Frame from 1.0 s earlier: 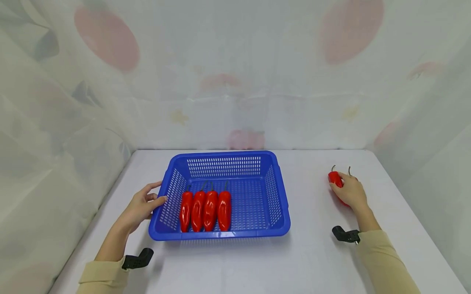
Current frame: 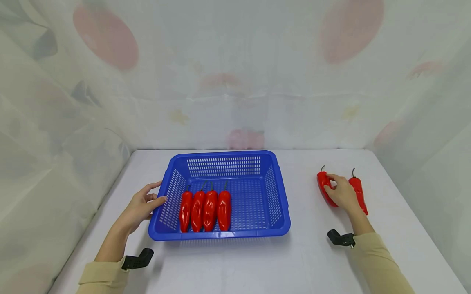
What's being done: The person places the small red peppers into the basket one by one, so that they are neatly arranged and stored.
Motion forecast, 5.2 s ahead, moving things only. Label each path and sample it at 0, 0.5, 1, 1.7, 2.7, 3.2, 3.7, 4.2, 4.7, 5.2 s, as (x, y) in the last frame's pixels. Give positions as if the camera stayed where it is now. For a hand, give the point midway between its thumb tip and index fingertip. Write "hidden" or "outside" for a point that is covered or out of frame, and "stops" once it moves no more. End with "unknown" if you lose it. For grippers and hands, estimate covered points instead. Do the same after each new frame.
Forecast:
small red pepper: (325, 189) (325, 189) (325, 189) (325, 188) (315, 176) (305, 169) (293, 162) (279, 162) (266, 167) hidden
right hand: (323, 181) (323, 179) (321, 180) (320, 179) (310, 167) (300, 158) (287, 151) (271, 150) (259, 154) unknown

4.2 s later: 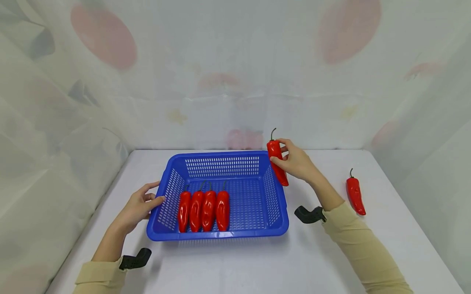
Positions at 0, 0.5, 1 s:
small red pepper: (277, 163) (264, 167) hidden
right hand: (270, 150) (257, 154) unknown

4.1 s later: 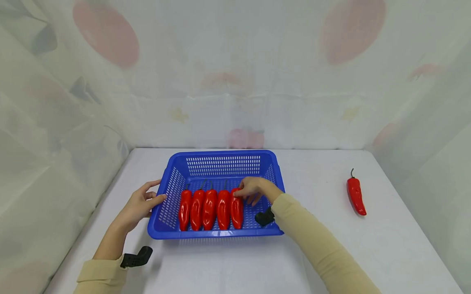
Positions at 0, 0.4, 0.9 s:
right hand: (231, 194) (233, 181) unknown

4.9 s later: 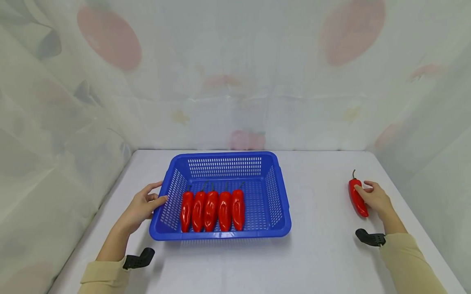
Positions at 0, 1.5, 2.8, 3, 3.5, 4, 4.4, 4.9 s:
small red pepper: (358, 198) (354, 194) (333, 174) (328, 172) (314, 171) (302, 170) (291, 168) (274, 170)
right hand: (358, 185) (352, 182) (328, 162) (322, 159) (309, 156) (296, 156) (285, 154) (267, 156)

